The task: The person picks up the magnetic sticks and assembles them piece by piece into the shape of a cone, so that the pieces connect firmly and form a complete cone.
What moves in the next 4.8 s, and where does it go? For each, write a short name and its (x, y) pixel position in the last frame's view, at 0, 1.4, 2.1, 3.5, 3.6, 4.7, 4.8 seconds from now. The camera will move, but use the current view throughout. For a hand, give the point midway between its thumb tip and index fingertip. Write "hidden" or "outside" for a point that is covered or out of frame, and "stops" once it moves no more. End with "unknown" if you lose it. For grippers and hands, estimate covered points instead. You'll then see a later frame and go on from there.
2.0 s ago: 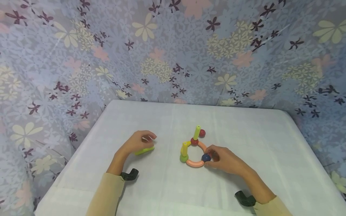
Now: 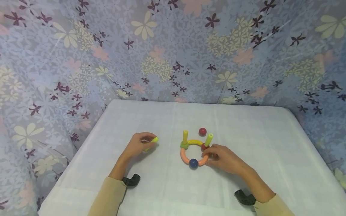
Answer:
lime green magnetic stick: (151, 144) (194, 156) stops
left hand: (160, 140) (198, 153) (199, 153) (190, 142) stops
right hand: (208, 159) (207, 160) (208, 160) (208, 161) (211, 160) (208, 129) (206, 130)

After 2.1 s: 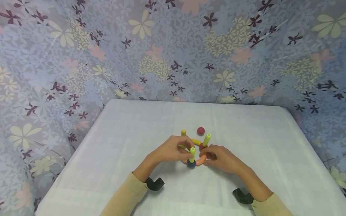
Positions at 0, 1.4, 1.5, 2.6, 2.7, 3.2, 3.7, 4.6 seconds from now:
red magnetic ball: (201, 131) (201, 131) (201, 131) (201, 131) (201, 131) (201, 131) (201, 127) (193, 129)
left hand: (197, 153) (188, 142) (188, 142) (187, 142) (187, 142) (187, 139) (189, 140) (191, 140)
right hand: (206, 159) (206, 160) (209, 160) (206, 129) (204, 129) (204, 131) (204, 128) (197, 129)

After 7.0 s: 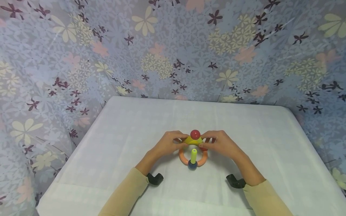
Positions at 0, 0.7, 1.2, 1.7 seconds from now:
right hand: (202, 142) (205, 147) (198, 157) (199, 155)

